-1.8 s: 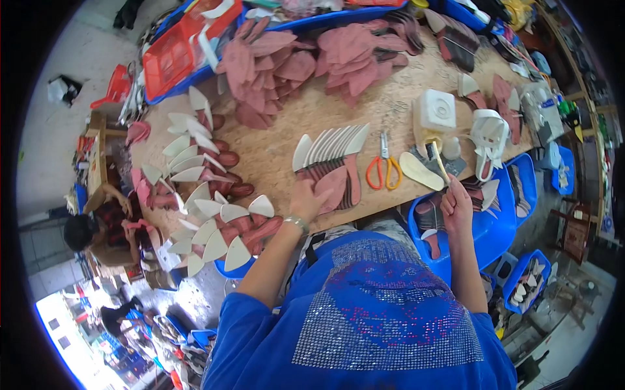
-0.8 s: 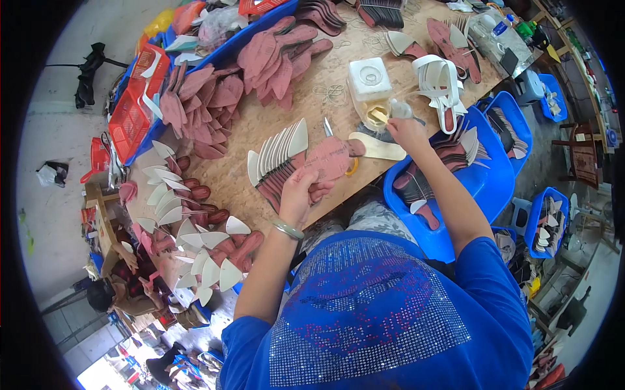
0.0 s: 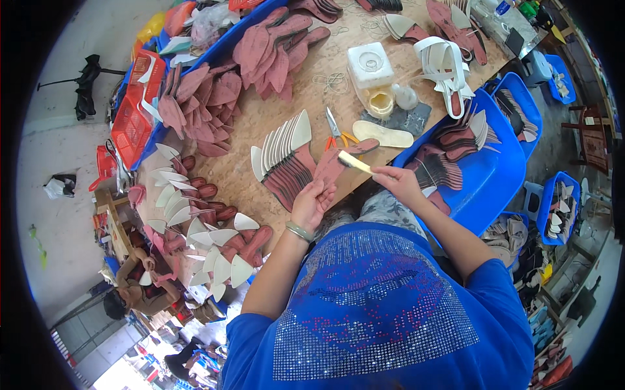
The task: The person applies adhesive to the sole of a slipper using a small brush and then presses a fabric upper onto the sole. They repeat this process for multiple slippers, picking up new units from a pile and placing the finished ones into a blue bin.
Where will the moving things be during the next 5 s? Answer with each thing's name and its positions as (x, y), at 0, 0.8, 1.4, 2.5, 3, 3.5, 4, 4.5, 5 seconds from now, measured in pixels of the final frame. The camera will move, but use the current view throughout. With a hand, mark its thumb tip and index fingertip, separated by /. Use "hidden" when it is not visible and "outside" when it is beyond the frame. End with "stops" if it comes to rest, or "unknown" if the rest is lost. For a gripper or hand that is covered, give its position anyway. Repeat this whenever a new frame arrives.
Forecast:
small cream glue brush: (359, 165) (371, 142) (370, 148) (399, 126) (383, 104) (381, 163) (390, 143) (367, 152) (359, 157)
pink insole with white toe: (335, 163) (338, 167) (338, 167) (339, 155) (347, 161) (349, 165) stops
left hand: (319, 181)/(324, 181) (321, 181)/(321, 172) (324, 181)/(325, 173) (325, 177)/(324, 159) (319, 169)/(328, 172) (322, 173)/(330, 176) (321, 174)/(329, 174) stops
right hand: (378, 178)/(375, 172) (382, 153)/(383, 149) (385, 156)/(384, 152) (413, 141)/(410, 137) (391, 114)/(393, 113) (398, 173)/(396, 168) (402, 150)/(402, 146) (380, 161)/(378, 158) (375, 164)/(373, 160)

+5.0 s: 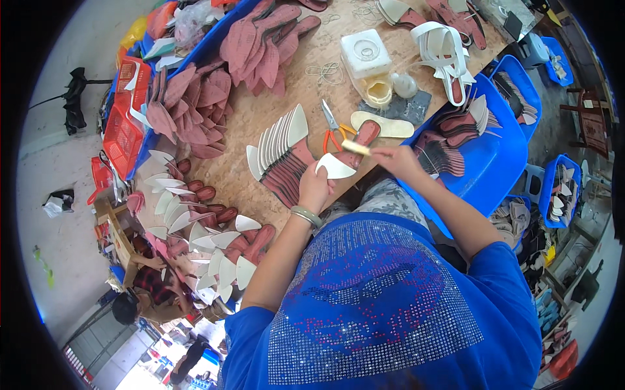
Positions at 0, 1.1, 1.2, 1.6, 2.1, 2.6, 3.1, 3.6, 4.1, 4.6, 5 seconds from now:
small cream glue brush: (359, 149) (361, 151) (351, 148) (313, 146) (298, 102) (311, 118) (353, 112) (361, 120) (367, 104) (337, 106) (387, 102)
pink insole with white toe: (350, 158) (348, 151) (347, 151) (318, 148) (270, 165) (146, 110) (167, 102) (168, 104) hidden hidden hidden
pink insole with white toe: (301, 146) (301, 146) (301, 146) (301, 146) (301, 146) (301, 146) (301, 146) (301, 146) (301, 146) (310, 151) (336, 140)
left hand: (324, 166)/(332, 165) (322, 166)/(326, 161) (320, 167)/(323, 160) (290, 180)/(289, 169) (245, 215)/(247, 203) (142, 157)/(128, 149) (171, 135)/(157, 123) (262, 152)/(254, 146) (209, 195)/(199, 184) (286, 200)/(286, 201) (321, 186)/(306, 170)
right hand: (376, 157)/(374, 152) (382, 160)/(376, 159) (373, 155)/(368, 149) (336, 155)/(331, 144) (319, 111)/(317, 104) (334, 124)/(332, 117) (375, 125)/(373, 119) (383, 132)/(381, 126) (384, 104)/(380, 99) (357, 104)/(352, 100) (409, 108)/(404, 103)

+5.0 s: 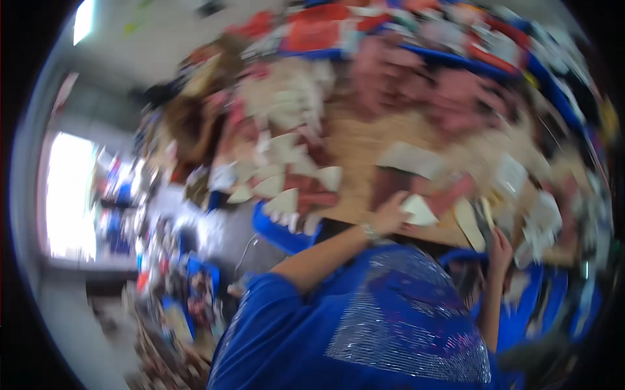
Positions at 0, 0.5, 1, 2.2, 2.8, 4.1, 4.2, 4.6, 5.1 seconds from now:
small cream glue brush: (488, 216) (491, 219) (490, 215) (471, 215) (431, 217) (435, 242) (443, 238) (492, 215) (489, 215)
pink insole with white toe: (436, 203) (435, 219) (435, 224) (431, 219) (433, 220) (432, 220) (433, 217) (434, 204) (430, 214)
left hand: (411, 216)/(411, 197) (420, 223)/(420, 225) (422, 225)/(421, 229) (419, 218)/(419, 223) (420, 222)/(419, 228) (421, 219)/(420, 224) (422, 217)/(422, 219) (419, 215)/(432, 201) (422, 217)/(424, 211)
right hand: (496, 233)/(495, 228) (492, 233)/(494, 231) (489, 228)/(490, 227) (475, 228)/(475, 226) (438, 232)/(436, 229) (446, 258)/(441, 254) (456, 255)/(450, 249) (492, 228)/(492, 227) (489, 228)/(489, 227)

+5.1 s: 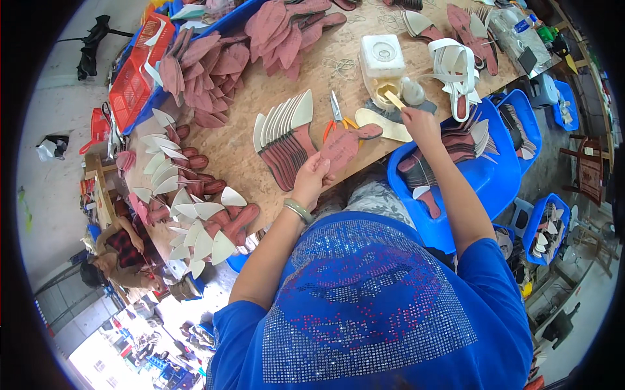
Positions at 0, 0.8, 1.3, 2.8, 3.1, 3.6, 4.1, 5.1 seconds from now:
small cream glue brush: (395, 101) (373, 139) (386, 128) (376, 143) (354, 170) (374, 125) (380, 100) (395, 106)
pink insole with white toe: (342, 146) (337, 145) (340, 146) (342, 145) (342, 144) (345, 152) (256, 97) (192, 51)
left hand: (328, 161)/(328, 153) (322, 162)/(324, 160) (318, 158)/(318, 149) (324, 158)/(325, 156) (323, 159)/(325, 157) (331, 163)/(330, 157) (240, 130)/(241, 124) (220, 59)/(221, 61)
right hand: (405, 113)/(406, 112) (388, 149)/(386, 146) (394, 136)/(395, 134) (386, 159)/(385, 155) (377, 179)/(371, 177) (389, 134)/(390, 129) (403, 115)/(400, 110) (418, 120)/(407, 114)

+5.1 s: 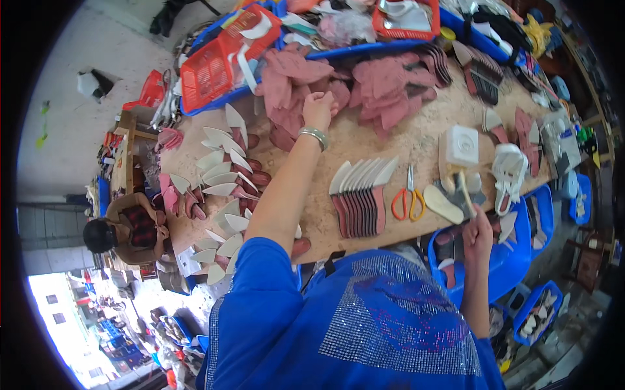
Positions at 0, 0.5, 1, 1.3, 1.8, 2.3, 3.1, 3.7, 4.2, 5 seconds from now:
small cream glue brush: (467, 197) (482, 216) (470, 206) (465, 194) (458, 181) (457, 213) (444, 212) (430, 207) (435, 202) (464, 187)
pink insole with white toe: (379, 193) (379, 193) (406, 197) (424, 197) (419, 214) (408, 215) (401, 209) (402, 213) (402, 213) (408, 205)
left hand: (328, 93)/(325, 94) (394, 166)/(392, 159) (411, 188)/(411, 181) (423, 211)/(423, 199) (415, 229)/(408, 208) (400, 225)/(400, 223) (389, 220)/(391, 221) (390, 219)/(390, 216) (390, 221)/(390, 218) (405, 222)/(397, 207)
right hand: (481, 213)/(473, 205) (484, 233)/(475, 221) (476, 221)/(473, 216) (469, 208)/(469, 204) (461, 193)/(461, 189) (465, 227)/(464, 221) (449, 227)/(449, 221) (441, 221)/(438, 217) (445, 213)/(443, 209) (470, 200)/(469, 196)

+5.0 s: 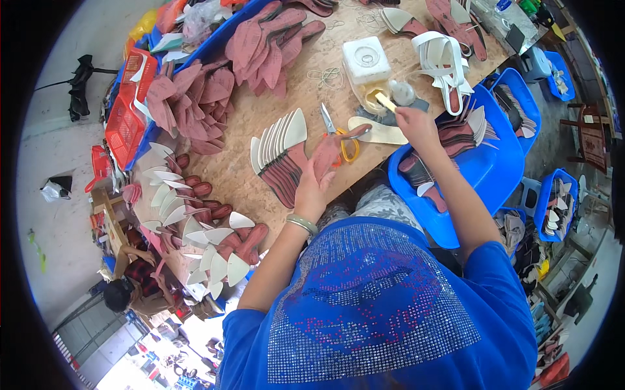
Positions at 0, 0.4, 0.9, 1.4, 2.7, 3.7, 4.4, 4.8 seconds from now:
small cream glue brush: (388, 103) (383, 102) (372, 169) (382, 135) (363, 137) (366, 160) (332, 154) (324, 110)
pink insole with white toe: (330, 150) (343, 156) (343, 157) (343, 157) (345, 158) (346, 157) (338, 154) (185, 119)
left hand: (327, 171)/(316, 159) (323, 173)/(329, 178) (323, 172)/(327, 176) (322, 172)/(327, 174) (324, 174)/(328, 174) (326, 172)/(330, 172) (318, 172)/(321, 167) (186, 151)/(176, 140)
right hand: (400, 114)/(400, 111) (393, 111)/(395, 111) (393, 174)/(390, 169) (397, 141)/(395, 138) (380, 144)/(377, 142) (385, 165)/(379, 165) (352, 162)/(350, 156) (352, 124)/(346, 118)

